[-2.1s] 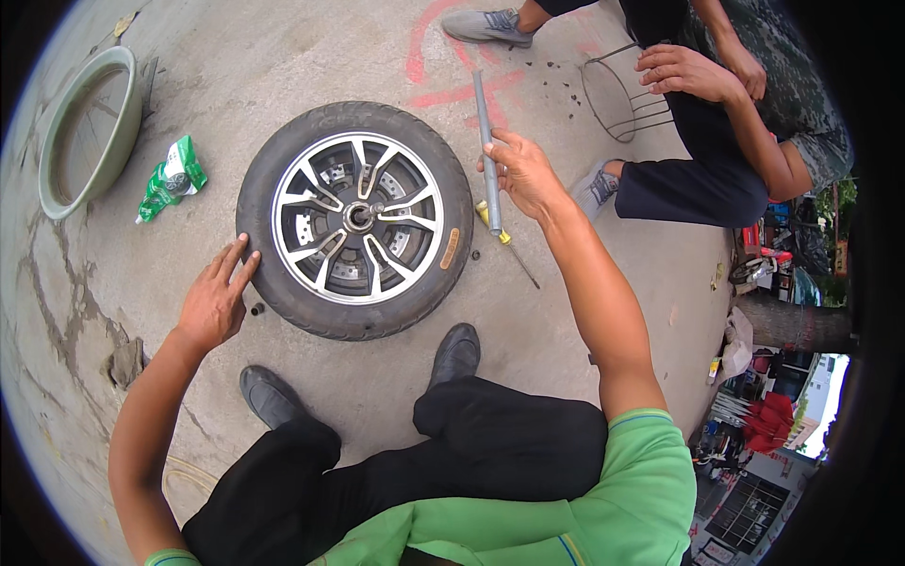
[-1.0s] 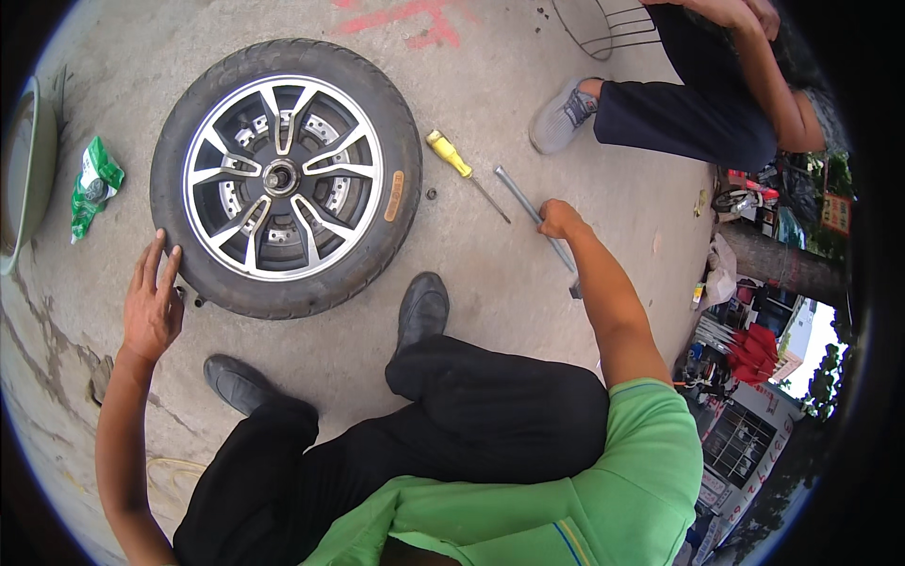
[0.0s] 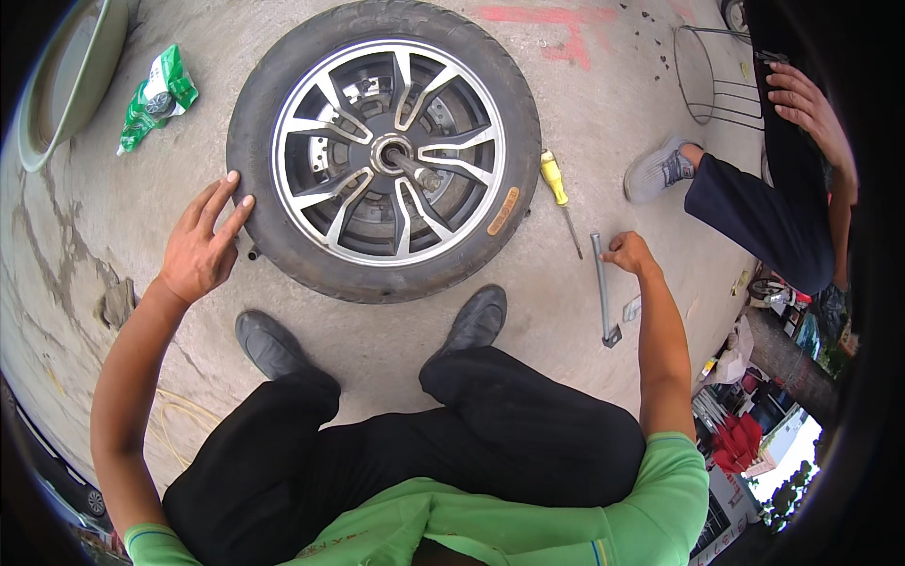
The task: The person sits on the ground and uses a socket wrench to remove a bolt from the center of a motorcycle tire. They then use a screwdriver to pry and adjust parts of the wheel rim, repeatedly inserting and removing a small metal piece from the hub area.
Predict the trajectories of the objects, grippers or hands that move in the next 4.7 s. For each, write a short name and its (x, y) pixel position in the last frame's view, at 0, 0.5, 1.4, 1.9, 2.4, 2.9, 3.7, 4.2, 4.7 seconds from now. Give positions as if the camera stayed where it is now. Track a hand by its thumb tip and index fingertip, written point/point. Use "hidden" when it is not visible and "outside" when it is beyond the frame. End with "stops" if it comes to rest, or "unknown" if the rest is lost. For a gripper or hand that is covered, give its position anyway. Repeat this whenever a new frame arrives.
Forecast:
left hand: (221, 235)/(252, 198) (162, 207)/(166, 155) (163, 225)/(170, 178) (163, 249)/(168, 204) (169, 260)/(173, 218) stops
right hand: (602, 260)/(614, 253) (610, 225)/(622, 239) (608, 187)/(618, 200) (522, 128)/(555, 116) (505, 139)/(538, 137) (506, 129)/(539, 134) (505, 139)/(539, 136) stops

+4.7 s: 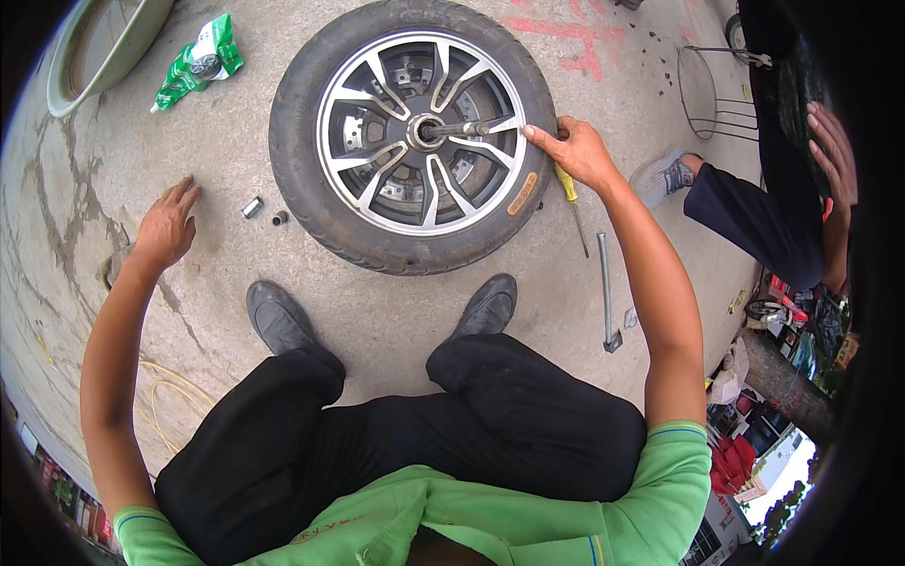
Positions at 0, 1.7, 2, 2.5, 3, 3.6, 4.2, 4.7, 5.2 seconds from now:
right hand: (525, 133)/(555, 139) (524, 135)/(554, 141) (526, 133)/(556, 136) (528, 131)/(556, 137) (526, 133)/(556, 134) (525, 133)/(555, 138) (523, 134)/(552, 137) (526, 132)/(550, 139) (556, 156)/(566, 154)

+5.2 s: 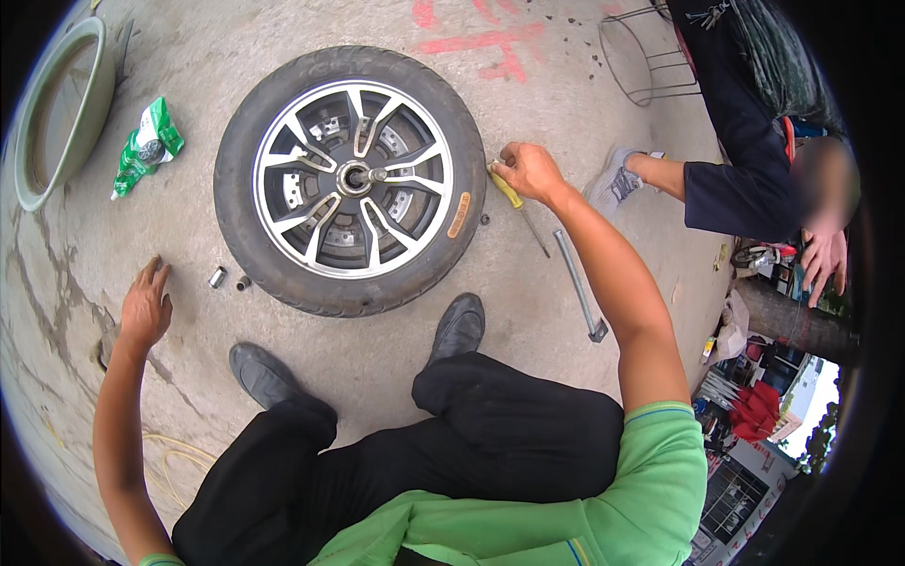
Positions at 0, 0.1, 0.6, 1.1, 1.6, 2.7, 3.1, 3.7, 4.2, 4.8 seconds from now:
yellow-handled screwdriver: (518, 204) (518, 204) (515, 200) (535, 153) (457, 171) (447, 155) (446, 170) (454, 171) (465, 244) (424, 274)
left hand: (160, 304)/(163, 265) (160, 304)/(162, 265) (160, 303)/(162, 265) (161, 304)/(163, 267) (163, 303)/(165, 266) (163, 302)/(165, 265) (162, 303)/(165, 266) (162, 302)/(165, 266) (195, 275)/(192, 227) (277, 303)/(293, 254)
right hand: (494, 167)/(504, 162) (496, 175)/(506, 166) (503, 195)/(512, 182) (514, 139)/(526, 122) (440, 176)/(434, 157) (431, 154)/(430, 134) (428, 172)/(429, 152) (432, 170)/(454, 172) (453, 246)/(454, 239) (420, 286)/(425, 273)

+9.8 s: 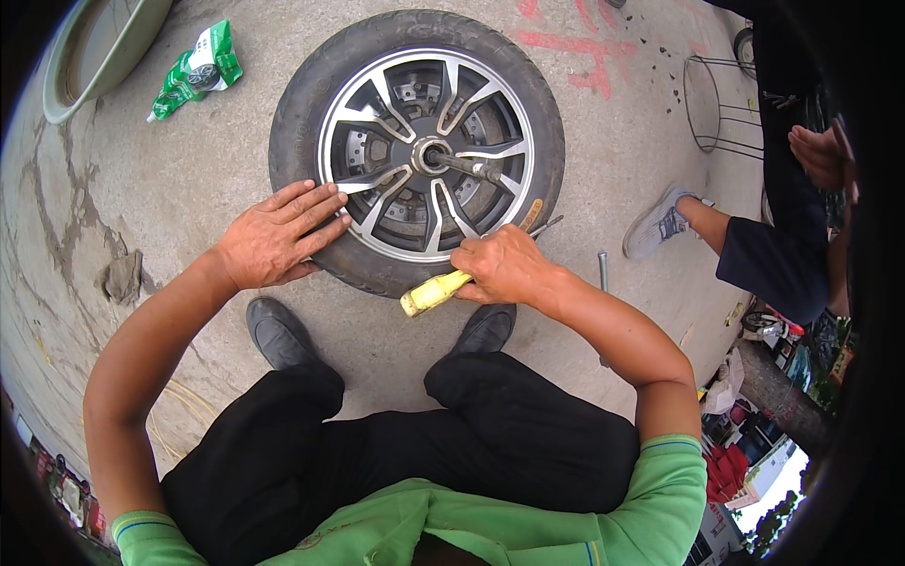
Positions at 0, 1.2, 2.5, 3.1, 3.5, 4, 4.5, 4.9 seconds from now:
yellow-handled screwdriver: (478, 270) (477, 271) (585, 177) (551, 127) (553, 118) (571, 155) (560, 158) (544, 229)
right hand: (461, 291)/(472, 267) (460, 292)/(470, 266) (575, 168)/(554, 158) (531, 116)/(517, 136) (545, 99)/(531, 130) (559, 155)/(539, 167) (554, 172)/(527, 174) (532, 230)/(509, 216)

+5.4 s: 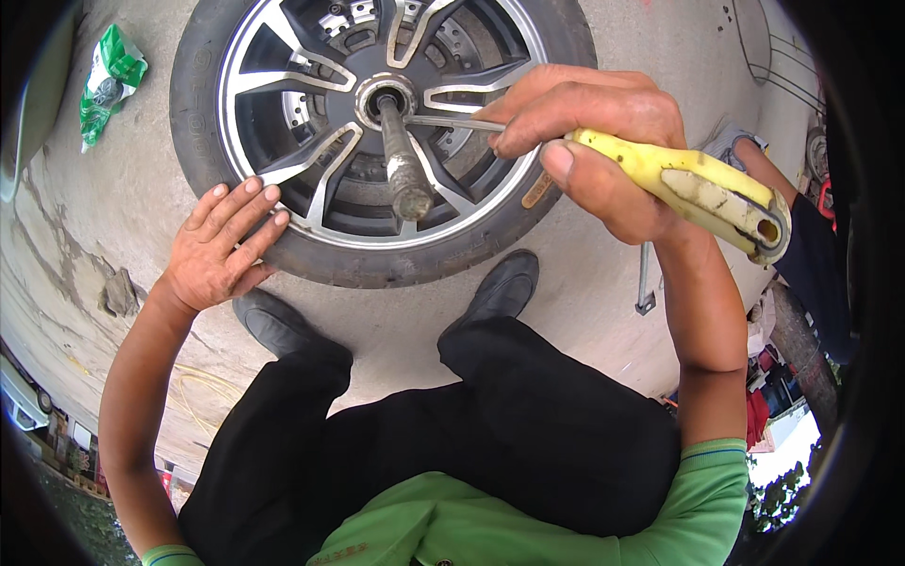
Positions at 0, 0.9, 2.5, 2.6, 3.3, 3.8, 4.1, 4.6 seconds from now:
yellow-handled screwdriver: (574, 136) (626, 241) (525, 238) (525, 237) (596, 123) outside (599, 81) (552, 99)
left hand: (268, 266)/(284, 214) (262, 259)/(277, 199) (277, 261)/(304, 199) (277, 261)/(305, 199) (276, 262)/(300, 200) (276, 264)/(301, 200) (276, 261)/(301, 199) (286, 253)/(305, 190)
right hand: (555, 162)/(517, 148) (613, 251)/(568, 214) (498, 220)/(484, 205) (499, 219)/(484, 204) (571, 121)/(544, 99) outside (555, 82)/(528, 69) (503, 110)/(490, 95)

